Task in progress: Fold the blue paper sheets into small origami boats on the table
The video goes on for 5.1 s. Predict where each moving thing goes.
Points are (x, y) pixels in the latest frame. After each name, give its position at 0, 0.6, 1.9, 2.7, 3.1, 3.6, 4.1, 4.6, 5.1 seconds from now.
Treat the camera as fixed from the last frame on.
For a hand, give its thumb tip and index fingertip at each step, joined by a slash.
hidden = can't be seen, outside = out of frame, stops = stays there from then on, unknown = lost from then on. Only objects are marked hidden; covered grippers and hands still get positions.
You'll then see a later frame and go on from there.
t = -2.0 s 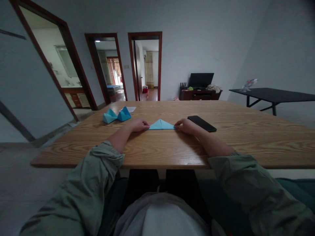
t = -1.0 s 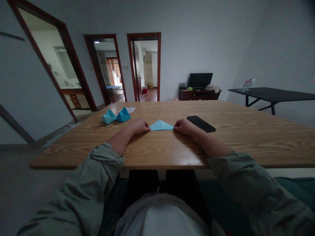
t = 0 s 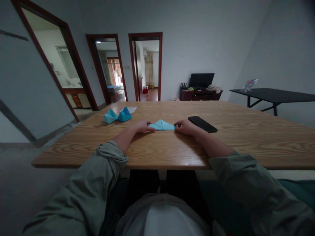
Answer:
left hand: (156, 131)/(153, 128) (156, 129)/(152, 127) (150, 127)/(152, 126) (149, 127)/(152, 126) (149, 126)/(149, 120) (150, 127)/(150, 122) (151, 127)/(151, 127) (151, 125)/(150, 127) (150, 122)/(150, 123)

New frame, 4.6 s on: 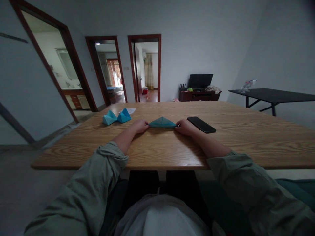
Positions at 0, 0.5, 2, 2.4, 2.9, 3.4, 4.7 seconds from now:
light blue folded paper: (162, 123) (163, 123) (163, 112) (162, 114) (160, 120) (161, 119) (167, 110)
left hand: (150, 126)/(149, 128) (149, 123)/(149, 124) (151, 117)/(149, 117) (150, 115)/(146, 113) (153, 125)/(152, 125) (152, 122)/(147, 124) (160, 111)/(158, 105)
right hand: (175, 128)/(175, 128) (175, 128)/(175, 127) (176, 119)/(176, 117) (174, 123)/(174, 123) (172, 124)/(173, 126) (171, 122)/(173, 126) (164, 115)/(163, 111)

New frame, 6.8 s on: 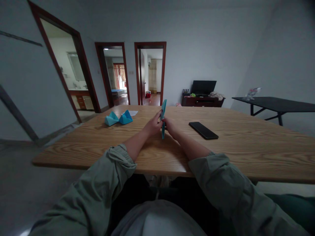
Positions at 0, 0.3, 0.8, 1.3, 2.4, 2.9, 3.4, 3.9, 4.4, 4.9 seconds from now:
light blue folded paper: (163, 115) (162, 114) (162, 115) (161, 123) hidden (163, 135) stops
left hand: (163, 121)/(164, 109) (161, 122)/(161, 108) (159, 120)/(158, 113) (154, 119)/(156, 115) unknown

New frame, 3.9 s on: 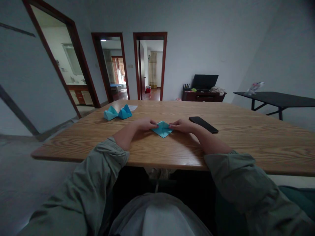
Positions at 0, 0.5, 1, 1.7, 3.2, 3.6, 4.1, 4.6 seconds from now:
light blue folded paper: (162, 130) (163, 128) (163, 129) (163, 129) (163, 115) (166, 114) (162, 110) (162, 125)
left hand: (158, 128)/(157, 130) (155, 128)/(157, 128) (157, 126)/(156, 129) (161, 126)/(160, 119) (162, 115)/(157, 112) (161, 119)/(163, 117) (154, 114)/(156, 113) (153, 125)/(158, 123)
right hand: (169, 127)/(168, 127) (172, 128)/(170, 126) (170, 127)/(172, 130) (168, 126)/(167, 125) (166, 118)/(165, 118) (167, 118)/(167, 118) (178, 117)/(174, 108) (170, 128)/(165, 127)

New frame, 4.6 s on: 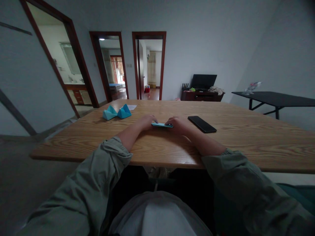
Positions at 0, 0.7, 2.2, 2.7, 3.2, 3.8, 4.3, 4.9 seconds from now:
light blue folded paper: (162, 125) (163, 125) (164, 125) (166, 126) (163, 125) (161, 117) (167, 115) (166, 118)
left hand: (153, 125)/(158, 123) (157, 128)/(157, 129) (158, 124)/(161, 120) (169, 132)/(168, 123) (166, 129)/(165, 122) (165, 120)/(163, 111) (167, 117)/(169, 112) (164, 115)/(165, 110)

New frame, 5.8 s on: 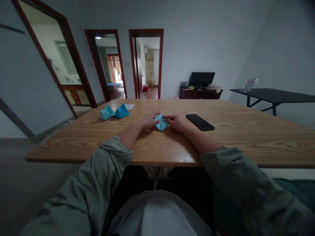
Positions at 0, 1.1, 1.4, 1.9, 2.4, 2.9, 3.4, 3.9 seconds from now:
light blue folded paper: (161, 123) (161, 125) (161, 126) (161, 125) (160, 128) (161, 131) (161, 129) (164, 119)
left hand: (160, 122)/(160, 114) (161, 131)/(160, 124) (160, 131)/(158, 127) (158, 129)/(158, 127) unknown
right hand: (165, 120)/(162, 118) (165, 126)/(162, 122) (168, 130)/(164, 125) (165, 130)/(164, 128) (166, 128)/(163, 126) (165, 129)/(161, 122) (164, 127)/(164, 129) (164, 118)/(164, 117)

